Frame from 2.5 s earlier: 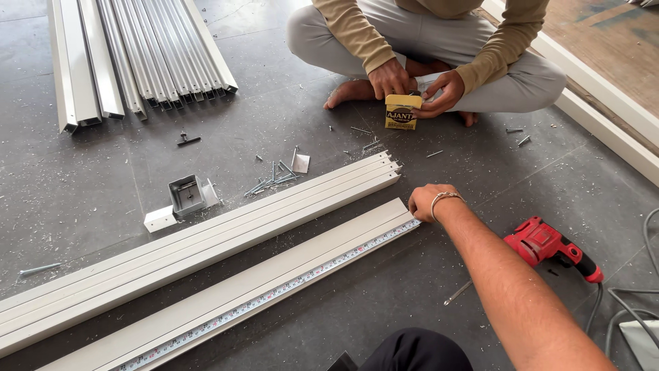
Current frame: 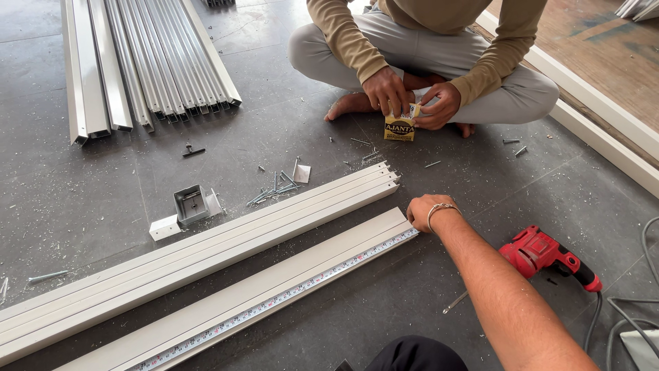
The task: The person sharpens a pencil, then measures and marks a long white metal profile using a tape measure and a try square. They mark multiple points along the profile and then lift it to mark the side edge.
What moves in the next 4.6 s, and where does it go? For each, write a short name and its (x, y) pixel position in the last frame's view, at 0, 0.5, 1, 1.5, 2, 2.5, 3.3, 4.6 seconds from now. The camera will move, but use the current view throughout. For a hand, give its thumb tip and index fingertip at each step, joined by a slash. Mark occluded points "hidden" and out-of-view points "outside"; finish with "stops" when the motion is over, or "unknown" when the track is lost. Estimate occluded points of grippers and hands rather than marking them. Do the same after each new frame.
red tape measure: (420, 229) (421, 229) (423, 228) (419, 228) (413, 228) (398, 232) stops
short pencil: hidden hidden hidden hidden (264, 259) (230, 309) (222, 317) (224, 316)
right hand: (421, 223)/(412, 223) (421, 223)/(413, 224) (416, 225)/(416, 221) (414, 204)/(414, 188) (252, 257)/(247, 262) (222, 321)/(218, 319) (214, 326)/(211, 325) (215, 323)/(212, 322)

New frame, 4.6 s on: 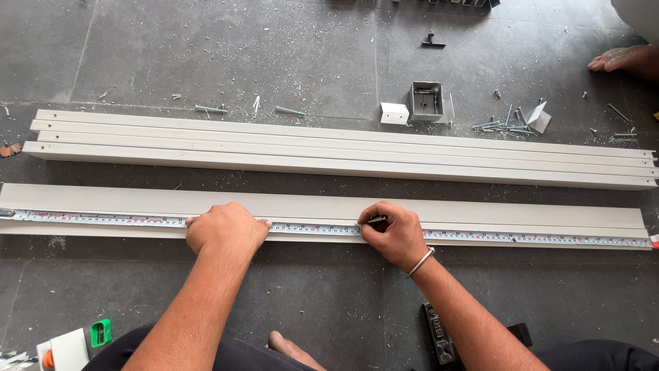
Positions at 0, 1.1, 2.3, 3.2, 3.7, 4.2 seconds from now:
red tape measure: (655, 242) outside (336, 286) (290, 285) (267, 250) (284, 243)
left hand: (267, 223)/(232, 234) (260, 221)/(220, 226) (320, 239)/(334, 250) (306, 261)/(299, 254) (293, 228)/(272, 229) (310, 225)/(292, 221)
right hand: (364, 222)/(362, 220) (613, 241)/(607, 208) (332, 294)/(337, 261) (504, 215)/(488, 214) (586, 226)/(584, 232) (577, 221)/(584, 227)

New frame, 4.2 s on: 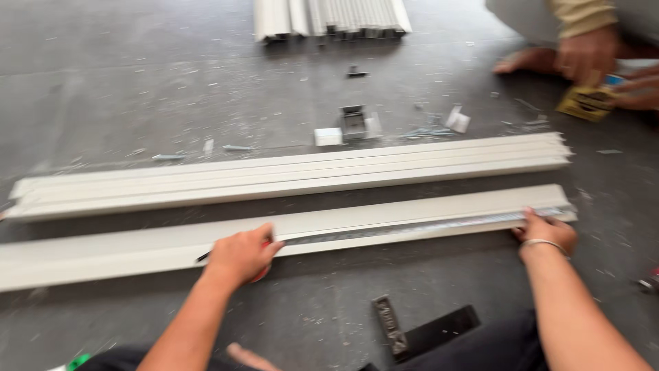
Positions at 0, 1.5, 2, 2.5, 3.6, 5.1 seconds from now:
red tape measure: (259, 265) (259, 250) (264, 252) (270, 248) (273, 247) (300, 356)
left hand: (280, 244)/(265, 243) (274, 243)/(264, 240) (282, 238)/(269, 233) (287, 237)/(269, 223) (287, 236)/(270, 222) (322, 308)/(315, 293)
right hand: (524, 203)/(532, 208) (520, 196)/(541, 210) (526, 193)/(550, 203) (526, 195)/(547, 206) (527, 196)/(548, 207) (348, 274)/(347, 265)

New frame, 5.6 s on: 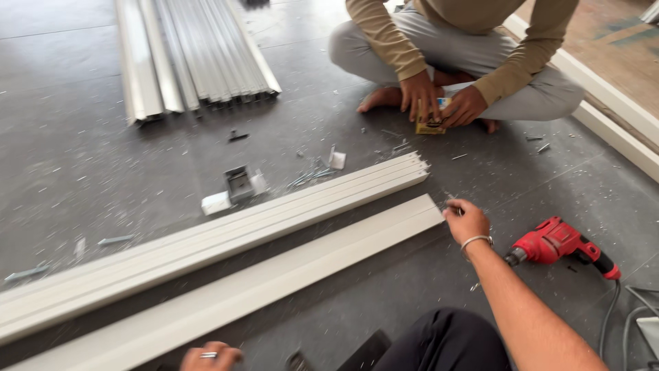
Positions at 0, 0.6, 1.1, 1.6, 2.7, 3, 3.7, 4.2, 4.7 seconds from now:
black try square: (355, 357) (355, 357) (323, 366) (296, 317) (210, 318) (205, 313) (208, 312) (217, 315) (218, 307)
short pencil: (455, 210) (442, 214) hidden hidden (267, 250) (259, 254) (252, 256) (260, 265) (257, 265)
long white metal profile: (242, 292) (271, 274) (201, 312) (201, 312) (201, 312) (209, 305) (218, 303) (229, 312) (230, 310)
left hand: (247, 340)/(243, 334) (202, 307)/(196, 270) (248, 359)/(222, 325) (274, 337)/(288, 335) (219, 370)/(199, 296) (225, 365)/(214, 305) (218, 365)/(220, 300) (231, 370)/(228, 306) (234, 358)/(231, 298)
right hand: (437, 205)/(441, 196) (432, 210)/(432, 201) (321, 355)/(336, 335) outside/(294, 349) (281, 295)/(256, 253) (274, 299)/(251, 258) (272, 298)/(246, 259) (282, 309)/(254, 270) (281, 307)/(254, 271)

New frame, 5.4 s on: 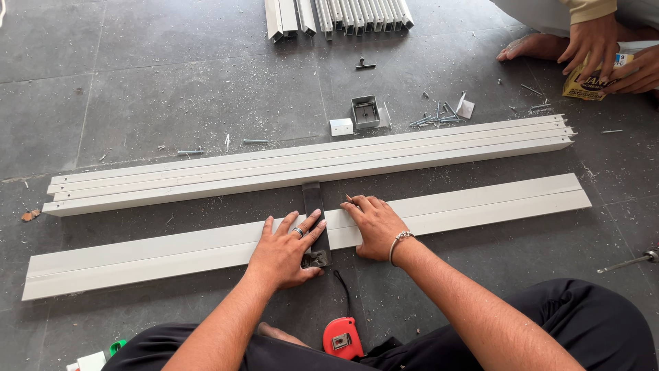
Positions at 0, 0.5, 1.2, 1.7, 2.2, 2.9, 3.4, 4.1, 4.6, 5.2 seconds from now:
black try square: (315, 226) (316, 226) (314, 227) (308, 228) (306, 229) (292, 236) (293, 235) (294, 234) (308, 231) (298, 234)
short pencil: (349, 199) (349, 199) (348, 200) (343, 202) (441, 202) (582, 202) hidden hidden hidden hidden
long white metal profile: (329, 229) (330, 229) (329, 229) (294, 236) (291, 234) (299, 240) (297, 240) (296, 241) (291, 242) (299, 241)
left hand: (319, 275)/(323, 222) (319, 275)/(322, 222) (315, 275)/(320, 222) (309, 277)/(315, 224) (307, 278)/(314, 224) (294, 286)/(301, 231) unknown
right hand: (364, 245)/(345, 204) (363, 245)/(345, 204) (361, 247)/(343, 204) (354, 248)/(336, 203) (363, 231)/(361, 188) (565, 191)/(571, 188) (563, 188)/(567, 189) (566, 186)/(568, 188) (570, 184)/(580, 187) (564, 185)/(569, 196)

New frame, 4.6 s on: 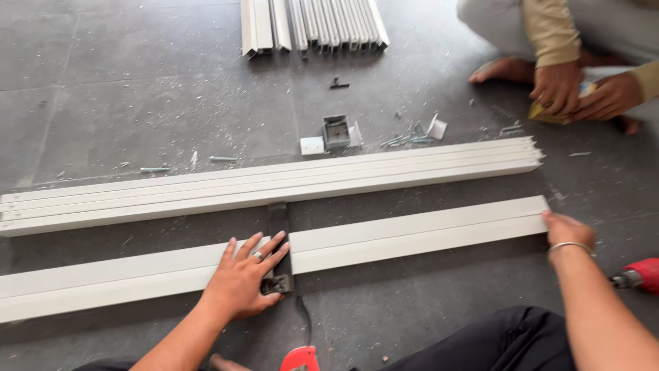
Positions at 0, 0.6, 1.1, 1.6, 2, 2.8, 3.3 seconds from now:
black try square: (280, 249) (269, 253) (267, 251) (286, 246) (294, 242) stops
short pencil: hidden hidden (548, 225) (441, 203) (323, 250) (322, 257) (321, 261)
long white metal profile: (268, 258) (276, 257) (284, 254) (293, 249) stops
left hand: (281, 299)/(290, 239) (273, 303)/(282, 243) (274, 300)/(283, 240) (285, 296)/(292, 242) (292, 293)/(300, 239) stops
right hand: (542, 204)/(552, 207) (536, 205)/(542, 215) (552, 204)/(545, 207) (456, 191)/(443, 195) (318, 249)/(316, 240) (321, 258)/(317, 252) (319, 262)/(316, 257)

